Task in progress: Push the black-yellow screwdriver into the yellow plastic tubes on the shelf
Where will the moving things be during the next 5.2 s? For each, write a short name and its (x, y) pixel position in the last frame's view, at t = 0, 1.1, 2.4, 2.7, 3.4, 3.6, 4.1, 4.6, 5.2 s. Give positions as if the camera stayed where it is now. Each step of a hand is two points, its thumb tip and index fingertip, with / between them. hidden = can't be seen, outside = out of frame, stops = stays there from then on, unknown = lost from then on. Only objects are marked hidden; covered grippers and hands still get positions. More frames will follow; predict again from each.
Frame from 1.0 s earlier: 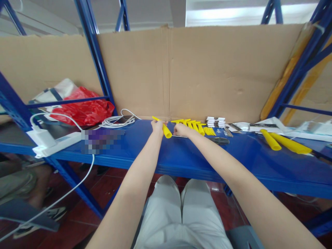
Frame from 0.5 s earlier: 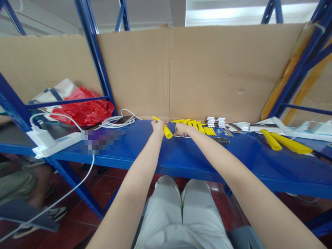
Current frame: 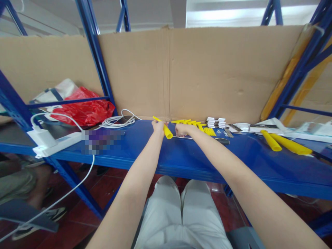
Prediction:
yellow plastic T-shaped scraper handle: (166, 129) (168, 129) (220, 134) (212, 131) (191, 124) (195, 125) (192, 125) (195, 126) (196, 126)
thin metal blade: hidden hidden hidden hidden hidden (202, 128) (227, 128) (228, 131) (228, 131)
left hand: (166, 123)/(160, 117) (170, 122)/(165, 117) (224, 129)/(224, 128) unknown
right hand: (180, 137)/(177, 137) (198, 122)/(197, 123) (234, 126)/(232, 128) (227, 131)/(222, 132) (216, 128)/(214, 131) (203, 133)/(205, 135) (226, 126)/(225, 130) (225, 127)/(228, 129) (226, 128)/(228, 127)

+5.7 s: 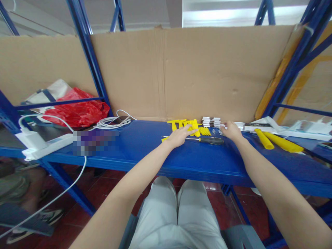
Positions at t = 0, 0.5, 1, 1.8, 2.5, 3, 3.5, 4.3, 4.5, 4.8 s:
yellow plastic T-shaped scraper handle: (192, 126) (192, 127) (192, 127) (191, 129) (182, 115) (172, 125) (173, 126) stops
small yellow plastic strip: hidden (201, 129) (211, 129) (210, 130) stops
left hand: (183, 134)/(197, 130) (183, 134)/(197, 127) (183, 134)/(197, 127) (187, 134)/(197, 123) (179, 127)/(183, 120) (172, 128)/(170, 125) (175, 130)/(176, 126) stops
right hand: (220, 126)/(221, 123) (202, 127)/(197, 127) (211, 129)/(210, 126) (196, 131)/(192, 127) (211, 114)/(210, 116) (208, 118)/(208, 120) (206, 121)/(206, 122) (205, 125)/(204, 125) (215, 123)/(213, 124) (250, 129)/(263, 127)

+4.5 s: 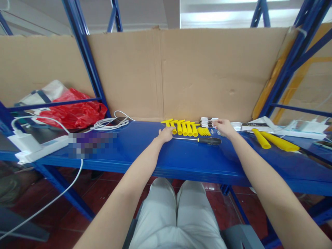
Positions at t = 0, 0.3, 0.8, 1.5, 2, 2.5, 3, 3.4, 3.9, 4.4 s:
yellow plastic T-shaped scraper handle: (261, 138) (265, 142) (260, 136) (198, 117) (191, 122) (193, 124) (193, 128) (194, 128) (190, 130) (186, 129)
black and white packaging card: hidden hidden hidden (189, 104) (182, 109) (184, 113) (186, 120) stops
left hand: (171, 132)/(176, 129) (172, 131)/(175, 130) (171, 130)/(173, 126) (185, 124)/(182, 115) (178, 117)/(173, 111) (178, 118)/(176, 116) (186, 123)/(188, 124) (183, 119)/(185, 121) (182, 119)/(182, 120) (171, 115)/(176, 116)
right hand: (214, 123)/(211, 124) (247, 129)/(260, 127) (251, 136)/(260, 133) (199, 122)/(196, 114) (194, 127)/(190, 119) (195, 128)/(189, 120) (191, 131)/(187, 122) (196, 121)/(194, 117) (192, 125)/(194, 129) (191, 126)/(194, 129)

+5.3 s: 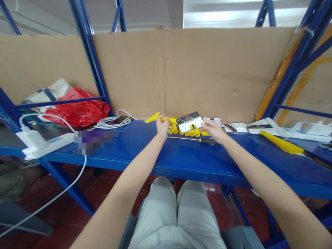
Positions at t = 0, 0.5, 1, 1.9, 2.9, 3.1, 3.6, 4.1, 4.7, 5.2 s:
yellow plastic T-shaped scraper handle: (173, 122) (176, 124) (177, 126) (178, 127) (178, 127) (178, 127) (178, 127) (174, 129) (171, 133) (171, 135)
black and white packaging card: (190, 122) (216, 124) (236, 125) stops
left hand: (168, 117)/(166, 115) (169, 118)/(166, 117) (171, 119)/(169, 117) (172, 120)/(170, 118) (172, 120)/(170, 118) (172, 120)/(170, 118) (172, 120)/(170, 119) (170, 121)/(166, 116) (174, 125)/(167, 117) (177, 128)/(177, 125)

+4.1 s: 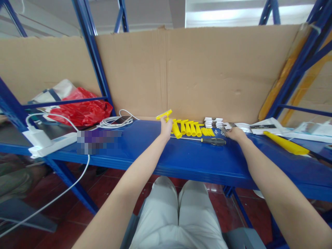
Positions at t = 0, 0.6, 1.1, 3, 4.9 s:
yellow plastic T-shaped scraper handle: (176, 129) (173, 133) (173, 135) (171, 138) (171, 139)
black-yellow screwdriver: (214, 141) (214, 141) (214, 139) (230, 117) (232, 116)
left hand: (172, 121)/(168, 116) (176, 125)/(169, 117) (178, 128)/(179, 125) (182, 130)/(181, 129) (180, 133)/(180, 129)
right hand: (224, 133)/(226, 136) (208, 137)/(211, 139) (212, 141)/(211, 138) (230, 119)/(229, 116) (240, 110)/(245, 110)

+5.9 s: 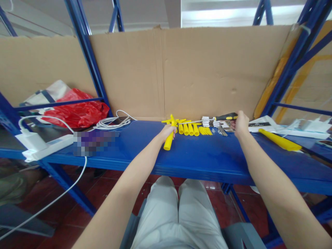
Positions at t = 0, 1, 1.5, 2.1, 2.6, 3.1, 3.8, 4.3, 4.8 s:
right hand: (236, 107)/(237, 114) (235, 106)/(234, 111) (231, 107)/(230, 112) stops

